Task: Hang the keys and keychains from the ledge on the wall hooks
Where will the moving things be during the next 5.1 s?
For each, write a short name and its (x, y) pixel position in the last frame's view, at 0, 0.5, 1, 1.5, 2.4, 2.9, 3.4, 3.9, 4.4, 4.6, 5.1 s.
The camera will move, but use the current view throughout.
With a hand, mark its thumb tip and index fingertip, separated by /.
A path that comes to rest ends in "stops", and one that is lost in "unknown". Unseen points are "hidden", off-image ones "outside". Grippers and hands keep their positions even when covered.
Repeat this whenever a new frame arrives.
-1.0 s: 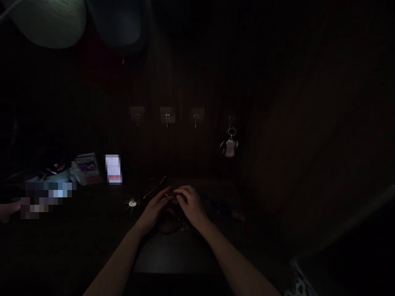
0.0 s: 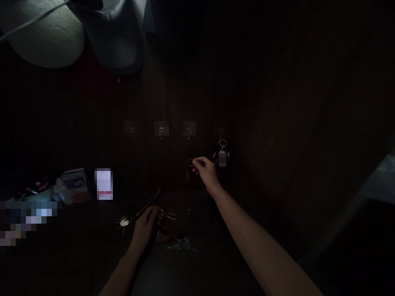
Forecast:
black key fob with metal key and ring: (189, 171) (187, 152) (187, 154) stops
keychain with blue fob and red tag: hidden hidden hidden hidden (206, 214) (205, 212) (199, 213) (181, 221) (176, 221) (176, 220) (177, 215)
left hand: (159, 209)/(161, 210) (160, 211)/(163, 213) (160, 210)/(163, 213) (160, 210)/(163, 213) (161, 213)/(165, 214) (173, 227)/(181, 224) (174, 226)/(180, 220) (176, 226)/(177, 217) (170, 220)/(173, 211) stops
right hand: (193, 162)/(193, 162) (193, 139)/(194, 140) (191, 145)/(192, 144) (194, 166)/(196, 165) (211, 200)/(209, 200) (206, 206)/(203, 206) (200, 204)/(198, 206) (182, 213)/(182, 215) (181, 218)/(182, 214) (183, 218)/(183, 214) (183, 210)/(182, 208)

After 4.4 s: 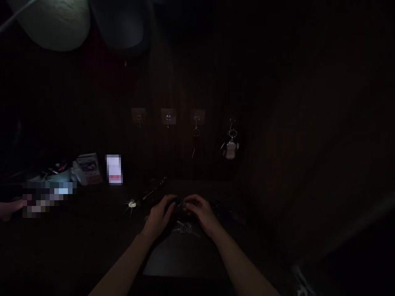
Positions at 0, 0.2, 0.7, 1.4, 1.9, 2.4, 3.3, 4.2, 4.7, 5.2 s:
keychain with blue fob and red tag: (180, 206) (180, 206) (181, 202) (197, 161) (198, 137) (194, 144) stops
right hand: (185, 204)/(186, 201) (187, 205)/(187, 201) (187, 197)/(186, 195) (198, 151)/(197, 151) (200, 126)/(198, 125) (197, 131)/(195, 129) (202, 161)/(201, 159) (203, 196)/(198, 195) (194, 202)/(192, 195) (193, 204)/(192, 205)

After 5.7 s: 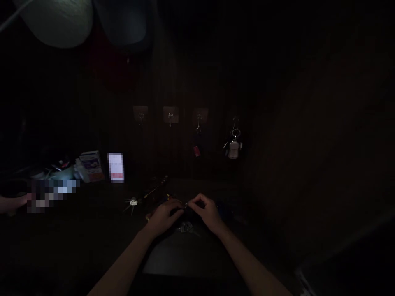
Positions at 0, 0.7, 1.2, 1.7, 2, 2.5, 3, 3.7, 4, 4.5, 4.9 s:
small keychain with clasp and dark fob: (186, 208) (182, 207) (186, 204) (191, 199) (196, 184) (204, 149) (200, 137) (199, 142) stops
left hand: (183, 211)/(185, 211) (179, 206)/(181, 203) (185, 216)/(187, 208) (182, 210)/(183, 208) (182, 211)/(184, 210) (180, 207)/(183, 207) (179, 205)/(182, 207) (179, 203)/(182, 209) (179, 203)/(182, 209) (180, 204)/(182, 206) (179, 204)/(182, 206)
right hand: (190, 203)/(191, 205) (184, 208)/(182, 208) (189, 202)/(188, 202) (194, 195)/(194, 195) (198, 179)/(197, 182) (202, 143)/(203, 145) (200, 130)/(200, 131) (198, 140)/(201, 142) (198, 151)/(199, 150) (214, 172)/(212, 170) (223, 191)/(221, 189)

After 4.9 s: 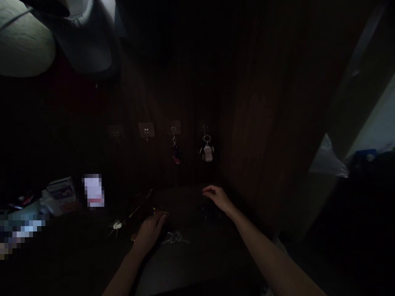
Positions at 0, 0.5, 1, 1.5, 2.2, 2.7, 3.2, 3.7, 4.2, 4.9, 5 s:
long keychain with reddish-brown tag: (213, 215) (213, 215) (210, 215) (187, 217) (184, 215) (183, 210) (186, 209) (190, 217) (194, 215) (182, 171) (183, 168)
keys with bright blue fobs: (204, 211) (204, 211) (199, 212) (179, 215) (177, 215) (179, 215) stops
left hand: (165, 215)/(169, 217) (166, 216)/(170, 216) (166, 216)/(169, 217) (168, 222)/(172, 219) (179, 216)/(182, 210) (173, 202)/(177, 200) (182, 202)/(186, 201) (173, 201)/(177, 192) (157, 217)/(163, 213) stops
right hand: (204, 193)/(202, 192) (215, 202)/(210, 202) (207, 213)/(202, 209) (185, 218)/(183, 217) (188, 206)/(190, 207) (186, 209)/(186, 206) (190, 206)/(187, 205) (190, 204)/(188, 207) (192, 200)/(190, 202) (184, 160)/(184, 161) (183, 154)/(182, 156)

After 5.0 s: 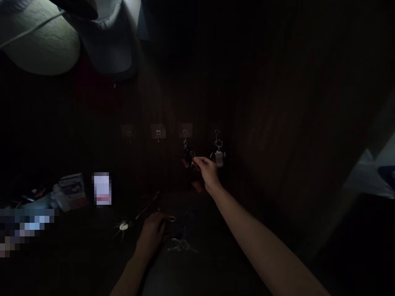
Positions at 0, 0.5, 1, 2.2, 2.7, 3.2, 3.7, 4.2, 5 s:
long keychain with reddish-brown tag: (195, 173) (185, 156) (185, 158) (186, 161) stops
keys with bright blue fobs: (190, 220) (190, 220) (190, 220) (190, 220) (190, 220) (192, 216) (187, 221) (188, 224) (183, 225)
left hand: (166, 222)/(172, 219) (165, 221)/(171, 220) (165, 221)/(170, 220) (165, 221)/(170, 219) (165, 221)/(171, 220) (166, 221)/(171, 218) (175, 228)/(183, 224) (174, 229)/(183, 224) (180, 227)/(182, 223)
right hand: (195, 158)/(194, 160) (188, 143)/(188, 145) (188, 148)/(188, 150) (198, 191)/(196, 191) (201, 204)/(198, 203) (200, 214)/(193, 209) (192, 215)/(187, 213) (195, 220)/(192, 221) (186, 223)/(183, 223)

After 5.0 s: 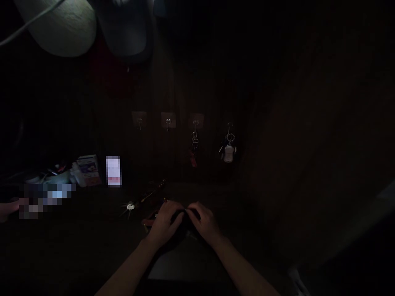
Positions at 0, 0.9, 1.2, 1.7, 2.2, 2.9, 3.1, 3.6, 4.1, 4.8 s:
keys with bright blue fobs: (186, 213) (183, 211) (188, 199) (196, 163) (194, 145) stops
left hand: (182, 214)/(185, 211) (178, 205)/(181, 208) (177, 204)/(181, 207) (174, 203)/(176, 206) (174, 202)/(177, 207) (173, 201)/(176, 206) (175, 201)/(176, 206) (174, 202)/(177, 207) (173, 202)/(175, 204) (160, 202)/(165, 198)
right hand: (188, 211)/(186, 211) (188, 206)/(184, 209) (195, 188)/(192, 191) (202, 155)/(200, 157) (200, 134)/(199, 135) (199, 136)/(197, 133) (202, 143)/(200, 138) (201, 186)/(197, 184) (199, 206)/(193, 205) (197, 212)/(190, 211)

